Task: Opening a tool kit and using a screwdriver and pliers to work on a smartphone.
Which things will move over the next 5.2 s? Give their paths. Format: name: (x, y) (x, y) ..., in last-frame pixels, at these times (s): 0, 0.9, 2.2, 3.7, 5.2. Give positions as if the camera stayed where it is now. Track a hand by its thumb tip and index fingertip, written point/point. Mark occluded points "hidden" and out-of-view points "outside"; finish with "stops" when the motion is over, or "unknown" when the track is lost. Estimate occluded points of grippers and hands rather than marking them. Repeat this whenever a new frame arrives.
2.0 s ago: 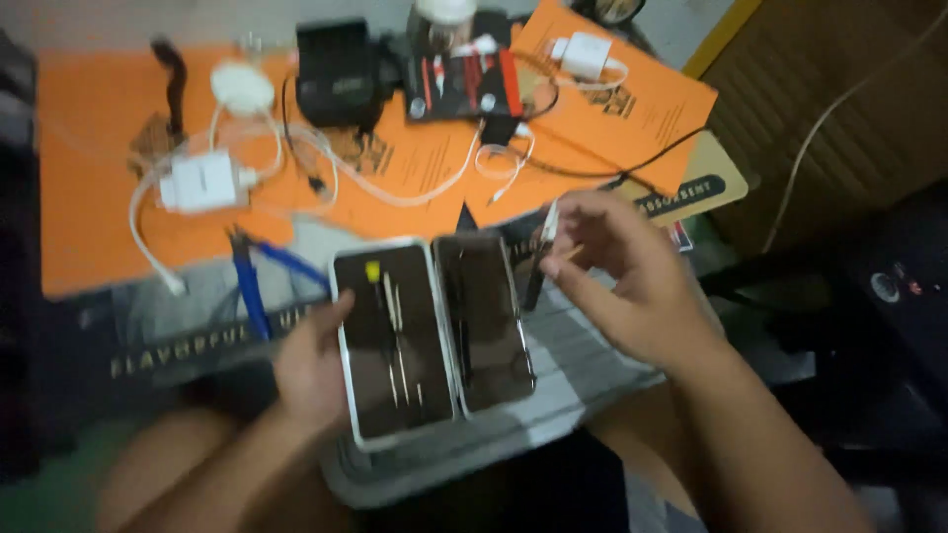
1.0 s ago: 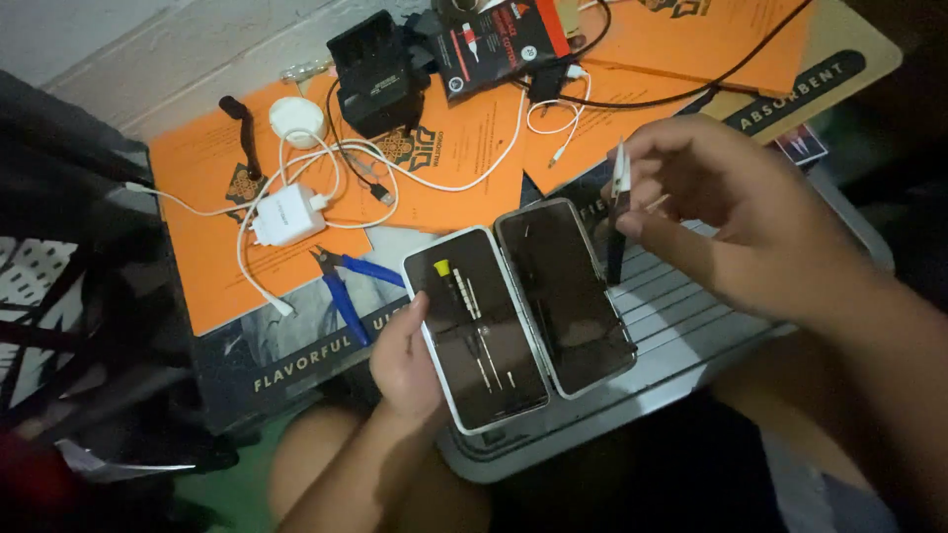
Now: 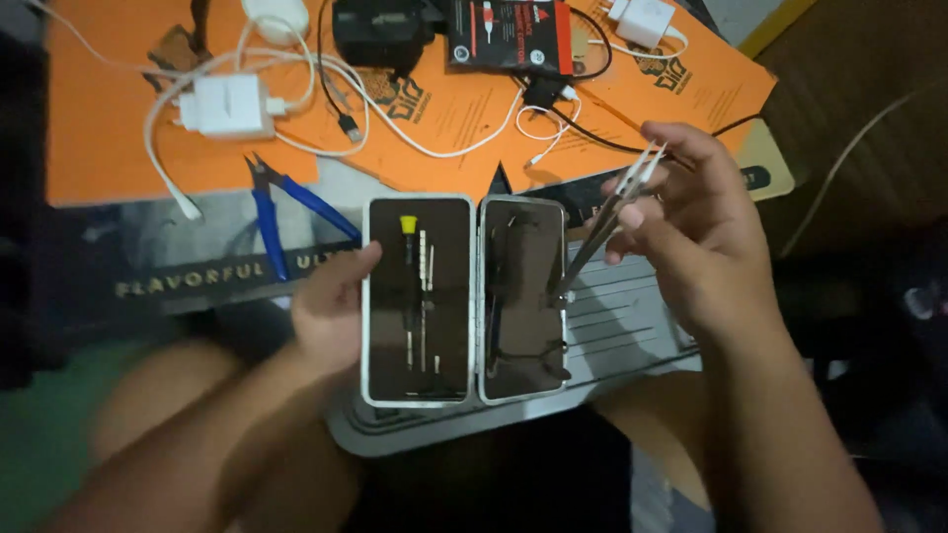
hinged tool kit case: (471, 299) (466, 296) (459, 300) (469, 290) (493, 242)
white-tipped tweezers: (607, 222) (555, 277) (556, 318) (538, 265) hidden
left hand: (366, 255)/(406, 249) (378, 240)/(421, 242) (361, 246)/(395, 253) (403, 239)/(426, 242) (474, 255)/(486, 271)
right hand: (626, 212)/(646, 135) (567, 260)/(549, 190) (543, 252)/(541, 192) (560, 140)/(564, 94) (232, 264)/(240, 196)

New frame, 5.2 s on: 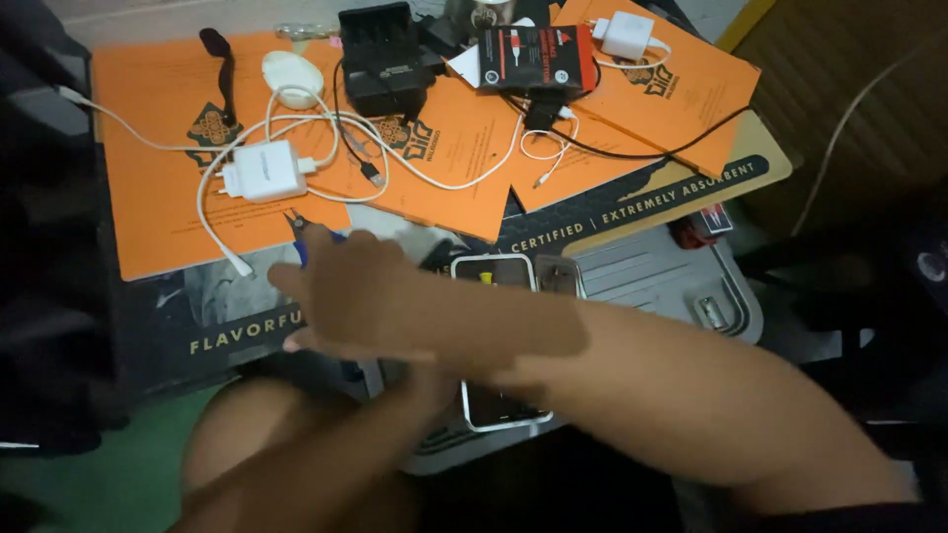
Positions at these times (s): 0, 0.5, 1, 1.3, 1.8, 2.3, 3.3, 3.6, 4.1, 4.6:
hinged tool kit case: (518, 278) (528, 282) (465, 380) (422, 261) (403, 241) (468, 287) (464, 276) (472, 293) (466, 292) (476, 297)
white-tipped tweezers: hidden hidden hidden (500, 213) (453, 177) (531, 220) (514, 215) (527, 225) (522, 223) (528, 230)
blue-handled cutting pliers: (304, 237) (306, 245) (360, 202) (608, 223) (571, 269) (552, 266) (530, 251) stops
left hand: (503, 294)/(515, 305) (471, 304)/(488, 302) (434, 306)/(456, 294) (352, 280)/(368, 254) (341, 281)/(357, 225) (409, 321)/(436, 276) (403, 317)/(422, 267) (412, 324)/(441, 278) (405, 328)/(404, 345) (415, 326)/(439, 299)
right hand: (292, 334)/(290, 272) (341, 298)/(305, 271) (406, 271)/(415, 226) (629, 273)/(628, 245) (601, 304)/(589, 284) (569, 306)/(566, 280) (564, 313)/(557, 275) (559, 315)/(567, 287) (555, 319)/(565, 268) (554, 330)/(554, 273)

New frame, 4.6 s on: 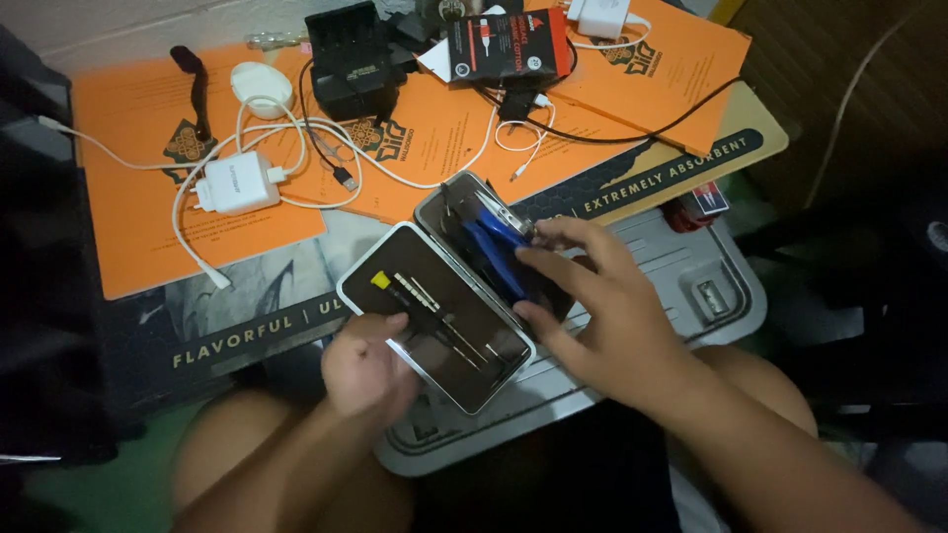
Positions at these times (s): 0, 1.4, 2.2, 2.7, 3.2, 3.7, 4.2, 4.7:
hinged tool kit case: (456, 287) (450, 292) (463, 307) (465, 311) (412, 272) (369, 249) (322, 238) (374, 263)
white-tipped tweezers: (505, 216) (503, 218) (508, 224) (511, 228) (471, 209) (412, 187) (367, 170) hidden
blue-handled cutting pliers: (496, 244) (495, 251) (509, 244) (495, 245) (445, 229) (400, 206) (350, 190) (411, 220)
black and red packet: (507, 47) (507, 47) (507, 47) (507, 47) (507, 47) (507, 47) (493, 38) outside
left hand: (395, 320)/(420, 291) (385, 311)/(422, 274) (407, 320)/(452, 278) (409, 321)/(435, 297) (342, 287)/(360, 248) (294, 265)/(319, 227) (241, 260)/(272, 226) (296, 271)/(309, 243)
right hand: (522, 316)/(518, 258) (512, 325)/(500, 271) (498, 339)/(490, 267) (512, 335)/(485, 277) (548, 217)/(538, 173) (515, 136)/(523, 113) (522, 90)/(522, 61) (652, 33)/outside

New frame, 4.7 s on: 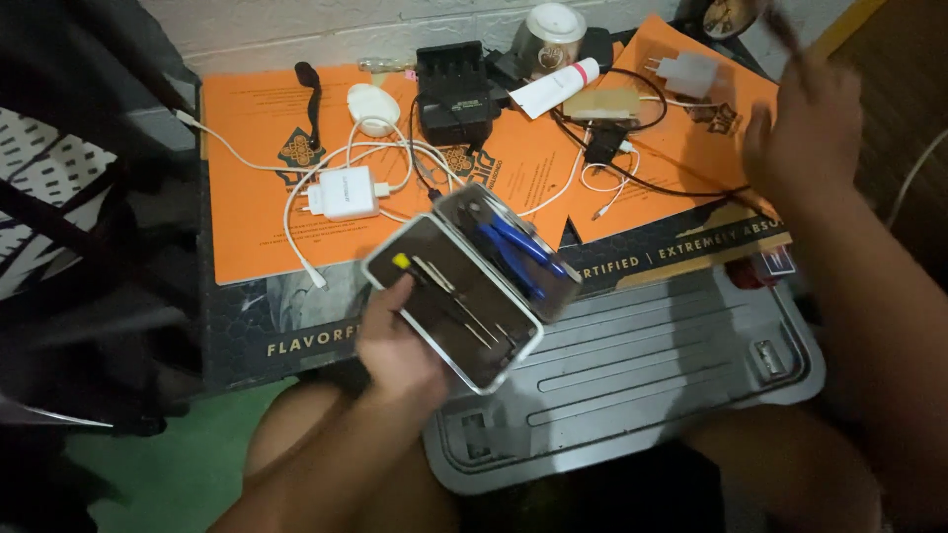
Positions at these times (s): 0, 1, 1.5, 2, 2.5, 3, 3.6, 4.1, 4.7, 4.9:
hinged tool kit case: (474, 284) (535, 318) (538, 315) (531, 316) (558, 349) (568, 364) (562, 357) (565, 354) (565, 358) (568, 362)
white-tipped tweezers: hidden hidden hidden (578, 266) hidden hidden hidden (613, 318) hidden hidden
blue-handled cutting pliers: (514, 249) (569, 296) (576, 292) (572, 289) (601, 357) (615, 389) (609, 396) (608, 339) (610, 345) (613, 371)
black and red packet: (781, 33) (718, 123) stops
small black screwdriver: hidden hidden hidden (539, 155) (577, 299) (563, 317) (547, 337) (544, 332) (545, 336) (547, 339)
small black screwdriver: hidden hidden hidden (518, 174) (518, 174) (518, 174) (518, 174) (504, 169) (567, 234) (586, 274)
left hand: (407, 283)/(415, 258) (483, 301)/(506, 300) (472, 325)/(502, 302) (474, 301)/(503, 294) (499, 321)/(519, 318) (514, 324)/(532, 324) (509, 317)/(533, 319) (516, 318)/(533, 322) (519, 310)/(533, 321) (523, 315)/(540, 325)
right hand: (758, 104)/(788, 66) (491, 142)/(471, 131) (497, 151)/(491, 147) (532, 167)/(540, 138) (582, 312)/(569, 271) (562, 329)/(552, 291) (549, 346)/(536, 317) (529, 202)/(506, 167) (562, 258)/(551, 237) (570, 298)/(569, 246)

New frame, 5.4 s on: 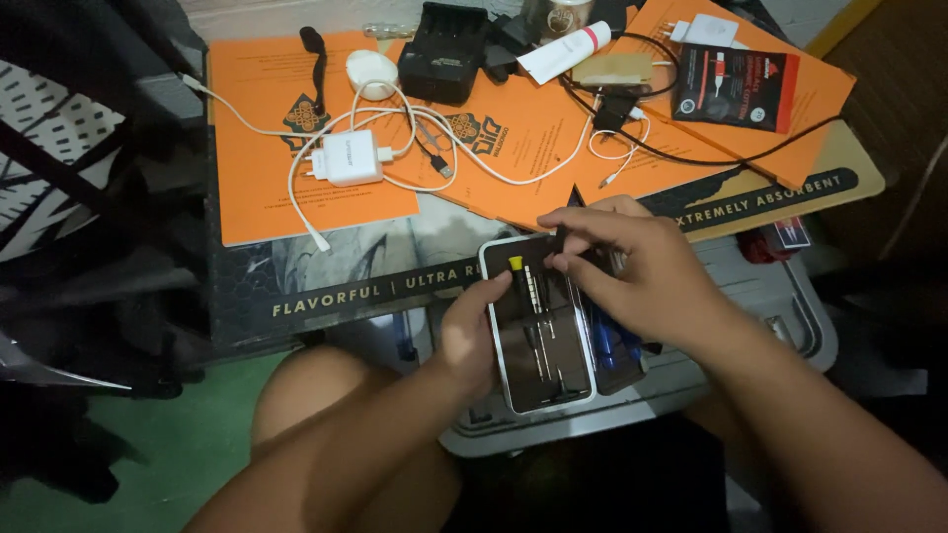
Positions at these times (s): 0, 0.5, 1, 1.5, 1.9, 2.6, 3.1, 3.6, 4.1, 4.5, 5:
hinged tool kit case: (566, 318) (566, 319) (566, 320) (562, 320) (563, 319) (561, 317) (584, 345) (575, 333) (577, 330) (567, 313) (538, 283)
blue-handled cutting pliers: (606, 333) (612, 330) (612, 333) (607, 348) (608, 352) (607, 338) (621, 335) (610, 343) (611, 324) (605, 297) (579, 253)
small black screwdriver: (545, 299) (545, 300) (545, 300) (544, 310) (543, 307) (540, 303) (568, 327) (562, 320) (564, 316) (544, 297) hidden
small black screwdriver: (558, 244) (556, 248) (556, 245) (553, 278) (554, 285) (550, 296) (573, 316) (565, 304) (566, 302) (549, 286) (523, 257)
small silver scissors: (430, 138) (430, 138) (430, 138) (430, 138) (430, 138) (430, 138) (430, 138) (430, 138) (480, 135) (612, 120) (560, 326)
left hand: (518, 270)/(542, 274) (515, 277)/(539, 280) (516, 280)/(541, 283) (512, 268)/(539, 278) (502, 275)/(540, 271) (494, 275)/(530, 274) (541, 298)/(546, 316) (529, 288)/(532, 299) (528, 287)/(539, 297) (511, 278)/(527, 279) (482, 268)/(500, 265)
right hand: (563, 260)/(543, 219) (563, 265)/(545, 225) (564, 261)/(545, 223) (544, 279)/(528, 251) (540, 294)/(518, 263) (558, 262)/(533, 214) (521, 194)/(507, 172) (452, 143)/(443, 142) (494, 155)/(501, 154) (609, 176)/(609, 173) (566, 376)/(579, 355)

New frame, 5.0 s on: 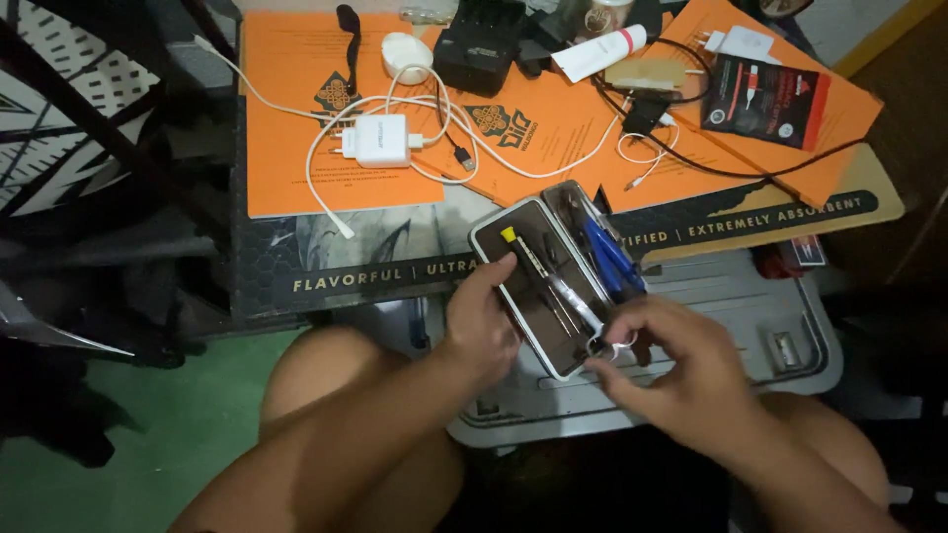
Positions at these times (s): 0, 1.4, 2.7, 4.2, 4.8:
hinged tool kit case: (563, 278) (563, 281) (583, 306) (569, 318) (581, 318)
white-tipped tweezers: hidden hidden (657, 265) hidden (592, 281)
blue-handled cutting pliers: (607, 252) (604, 249) (628, 285) hidden hidden
small black screwdriver: (551, 252) (551, 256) (561, 283) hidden hidden
small silver scissors: (590, 321) (553, 333) (536, 351) hidden hidden
left hand: (509, 259)/(525, 258) (512, 267)/(540, 263) (509, 270)/(562, 272) (589, 313)/(548, 260) (559, 285)/(535, 262)
right hand: (590, 372)/(607, 351) (574, 373)/(562, 346) (634, 305)/(644, 267) (583, 361)/(584, 301) (609, 315)/(590, 283)

